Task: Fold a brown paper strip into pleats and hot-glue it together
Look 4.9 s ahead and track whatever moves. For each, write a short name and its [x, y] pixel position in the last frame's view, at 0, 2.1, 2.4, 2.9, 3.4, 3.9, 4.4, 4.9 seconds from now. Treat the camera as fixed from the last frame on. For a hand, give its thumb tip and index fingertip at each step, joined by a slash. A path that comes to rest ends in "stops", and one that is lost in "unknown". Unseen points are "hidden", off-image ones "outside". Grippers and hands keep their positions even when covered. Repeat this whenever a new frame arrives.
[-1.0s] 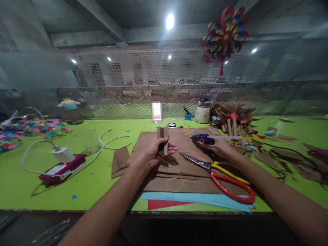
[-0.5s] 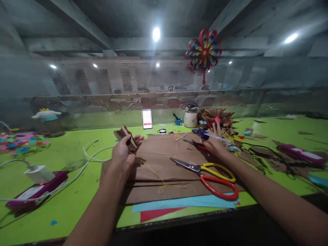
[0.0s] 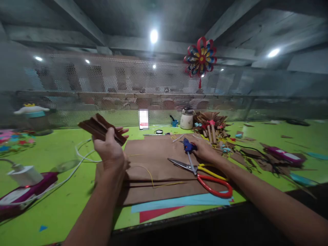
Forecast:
pleated brown paper strip: [104, 131] [143, 149] [140, 146] [133, 142] [143, 148] [141, 141] [142, 142] [143, 139]
thin yellow string: [149, 174] [157, 174] [156, 175] [154, 175] [155, 179] [157, 178] [159, 178] [160, 177]
left hand: [114, 129]/[111, 128] [148, 147]/[146, 146] [147, 145]/[145, 145] [142, 141]/[140, 141] [146, 139]/[146, 138] [147, 141]/[147, 142] [149, 139]/[148, 142] [151, 138]/[148, 143]
right hand: [194, 150]/[189, 144] [172, 84]/[172, 84] [165, 77]/[166, 79] [139, 65]/[142, 73] [106, 130]/[109, 132] [140, 112]/[140, 113] [149, 112]/[150, 112] [161, 117]/[162, 115]

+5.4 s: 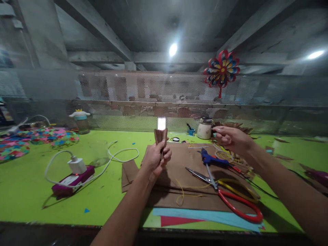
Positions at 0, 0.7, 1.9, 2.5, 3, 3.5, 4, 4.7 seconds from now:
pleated brown paper strip: [161, 141] [174, 154] [175, 154] [190, 149] [183, 148] [200, 158] [190, 152] [175, 146]
thin yellow string: [180, 186] [183, 201] [199, 191] [201, 193] [188, 187] [192, 195] [195, 173] [179, 188]
left hand: [168, 141]/[169, 141] [180, 161]/[179, 162] [94, 147]/[95, 141] [198, 151]/[201, 153] [186, 148]/[190, 149] [203, 158]/[209, 164] [194, 153]/[198, 158] [177, 146]/[181, 146]
right hand: [216, 130]/[215, 129] [206, 159]/[194, 145] [182, 164]/[185, 173] [195, 161]/[190, 159] [196, 215]/[190, 218] [209, 142]/[198, 131] [197, 156]/[191, 165] [186, 168]/[184, 181]

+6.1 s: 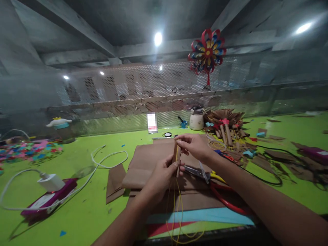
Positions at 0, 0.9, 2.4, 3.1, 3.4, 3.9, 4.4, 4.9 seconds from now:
pleated brown paper strip: [177, 156] [167, 148] [168, 153] [170, 155] [171, 154] stops
blue hot glue gun: [202, 151] [202, 151] [197, 135] [192, 145] [193, 144] [195, 140] [197, 137] [198, 135]
left hand: [182, 162]/[183, 155] [173, 154]/[173, 151] [172, 162]/[173, 160] [174, 160]/[176, 160] [174, 160]/[176, 161] [176, 160]/[177, 162] [177, 162]/[179, 164] [176, 162]/[179, 165]
right hand: [177, 142]/[174, 141] [194, 126]/[192, 131] [205, 143]/[198, 148] [199, 149]/[198, 161] [200, 146]/[199, 159] [202, 144]/[203, 157] [203, 141]/[203, 153] [204, 140]/[204, 151]

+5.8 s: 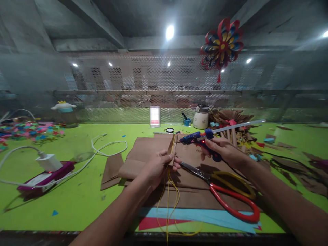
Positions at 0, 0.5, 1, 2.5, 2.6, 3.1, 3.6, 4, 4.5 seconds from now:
blue hot glue gun: [199, 138] [195, 141] [194, 141] [197, 141] [197, 141] [197, 140] [203, 133] [205, 130] [199, 139]
right hand: [206, 143]/[208, 155] [203, 145]/[204, 160] [203, 145]/[200, 157] [206, 143]/[196, 150] [206, 144]/[196, 150] [205, 144]/[198, 152] [210, 137]/[204, 145] [212, 134]/[204, 139] [208, 143]/[205, 155]

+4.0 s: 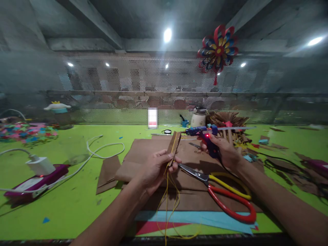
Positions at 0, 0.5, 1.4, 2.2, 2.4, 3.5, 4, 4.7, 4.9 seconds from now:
pleated brown paper strip: [173, 148] [171, 146] [172, 146] [171, 149] [172, 149] [177, 153] stops
blue hot glue gun: [203, 132] [197, 141] [209, 127] [198, 145] [213, 147] stops
thin yellow string: [170, 195] [168, 195] [169, 196] [167, 201] [167, 202] [170, 198] [171, 199] [171, 201] [172, 203]
right hand: [210, 136]/[202, 141] [206, 144]/[202, 156] [215, 132]/[206, 135] [195, 144]/[191, 135] [173, 144]/[181, 128] [178, 146]/[180, 132] [182, 142]/[183, 131] [178, 150]/[182, 131] [182, 143]/[183, 132]

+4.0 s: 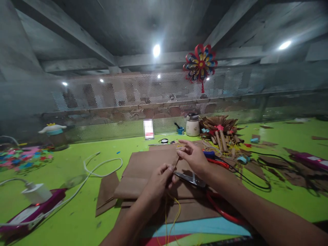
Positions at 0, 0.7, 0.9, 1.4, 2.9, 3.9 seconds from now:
pleated brown paper strip: [175, 163] [174, 166] [174, 165] [174, 165] [175, 170] [156, 156]
blue hot glue gun: [206, 154] [206, 154] [206, 154] [206, 154] [206, 154] [195, 153]
thin yellow string: [171, 211] [171, 213] [172, 215] [172, 216] [173, 216] [166, 205]
left hand: [176, 167]/[175, 174] [175, 167]/[175, 174] [176, 168]/[175, 176] [175, 168]/[175, 174] [175, 168]/[180, 171] [157, 158]/[161, 158]
right hand: [177, 152]/[177, 141] [174, 160]/[176, 141] [178, 152]/[178, 141] [173, 163]/[175, 145] [174, 158]/[178, 162] [198, 157]/[197, 154]

